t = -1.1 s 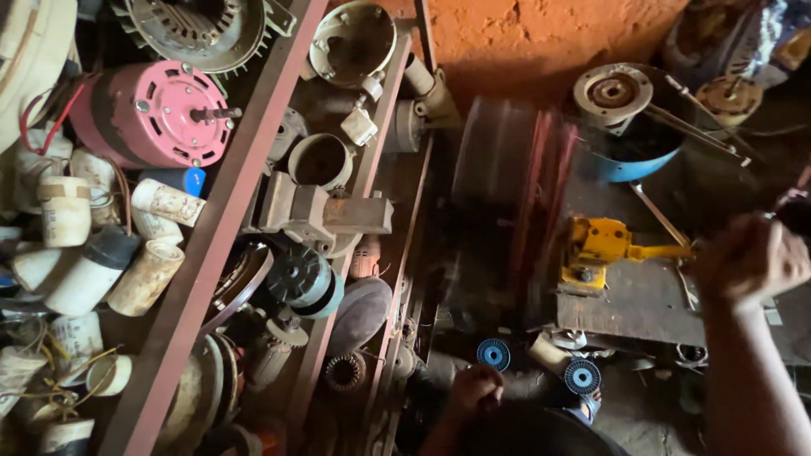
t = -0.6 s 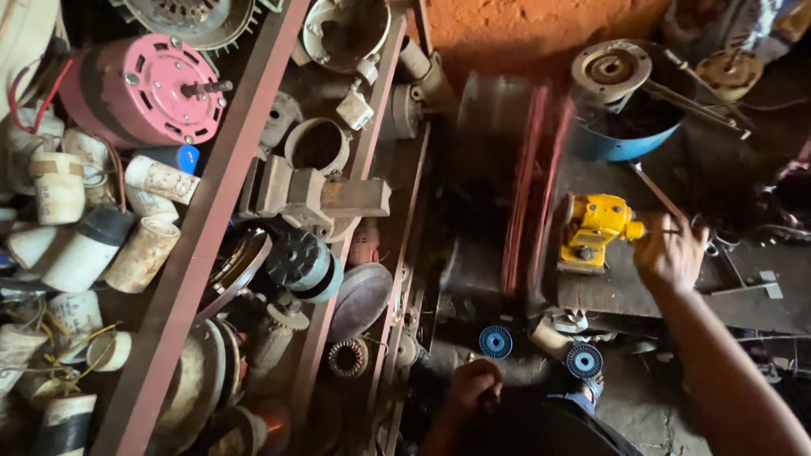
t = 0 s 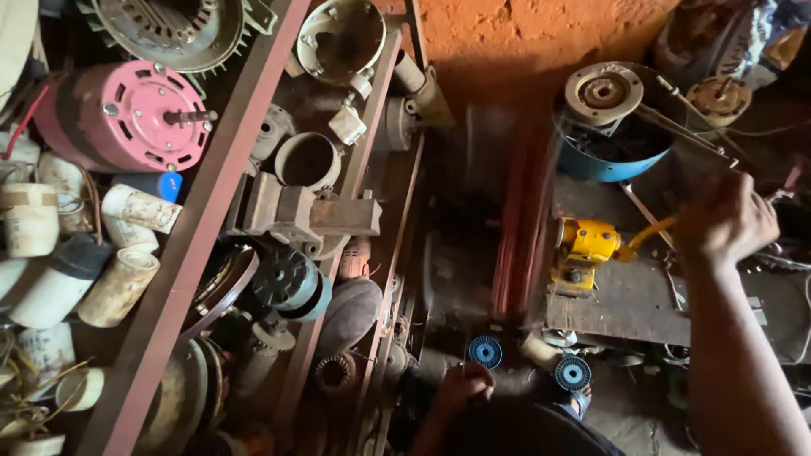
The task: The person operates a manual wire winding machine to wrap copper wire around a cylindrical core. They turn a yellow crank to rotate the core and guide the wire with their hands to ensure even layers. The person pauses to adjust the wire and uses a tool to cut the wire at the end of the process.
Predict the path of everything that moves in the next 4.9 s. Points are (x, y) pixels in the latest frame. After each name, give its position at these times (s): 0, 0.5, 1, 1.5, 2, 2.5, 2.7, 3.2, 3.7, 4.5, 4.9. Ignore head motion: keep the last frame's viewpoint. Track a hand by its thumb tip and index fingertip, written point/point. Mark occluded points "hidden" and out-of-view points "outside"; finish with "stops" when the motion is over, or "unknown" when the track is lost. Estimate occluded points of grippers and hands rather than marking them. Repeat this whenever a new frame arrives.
yellow crank with wooden handle: (659, 228) (621, 247) (646, 223) (618, 249) (645, 247) (618, 219) (623, 237) (618, 246) (612, 249) (615, 263) (615, 263)
winding form with copper wire coil: (509, 215) (492, 200) (508, 204) (497, 204) (491, 218) (499, 199) (513, 195) (504, 200) (498, 208) (505, 202) (505, 202)
left hand: (482, 382)/(489, 384) (486, 380)/(491, 382) (483, 381)/(490, 380) (482, 377)/(489, 380) (479, 378)/(487, 379) (481, 369)/(488, 369) (483, 356)/(487, 355) (479, 339)/(485, 340) (475, 341)/(481, 343) (472, 326)/(478, 310) (510, 218)/(496, 193)
right hand: (718, 188)/(710, 199) (631, 258)/(634, 247) (704, 180)/(702, 186) (628, 250)/(628, 242) (684, 230)/(677, 226) (636, 173)/(638, 177) (629, 190)/(632, 194) (613, 239)/(621, 231) (618, 241)/(621, 250) (495, 302)/(492, 294) (497, 302)/(493, 294)

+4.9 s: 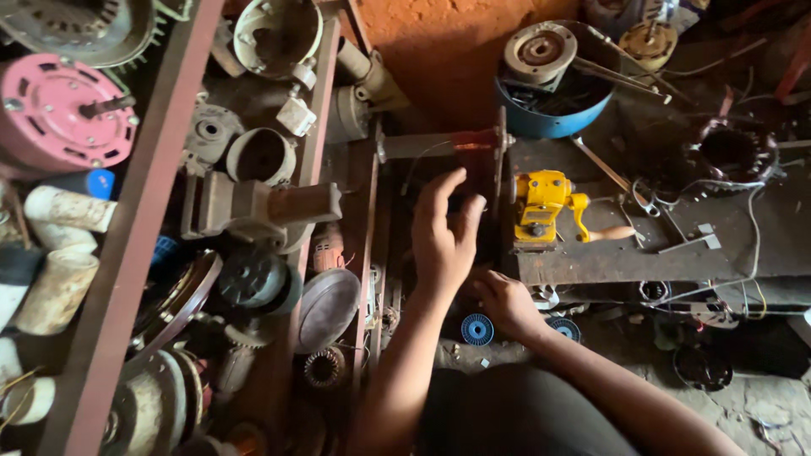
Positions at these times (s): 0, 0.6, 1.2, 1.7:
winding form with copper wire coil: (469, 184) (457, 177) (457, 168) (468, 165)
left hand: (472, 197)/(455, 174) (465, 237)/(452, 221) (479, 229)/(466, 215) (461, 211)/(461, 199)
right hand: (478, 286)/(473, 278) (536, 321)/(532, 298) (740, 228)/(740, 222) (699, 225)/(713, 223)

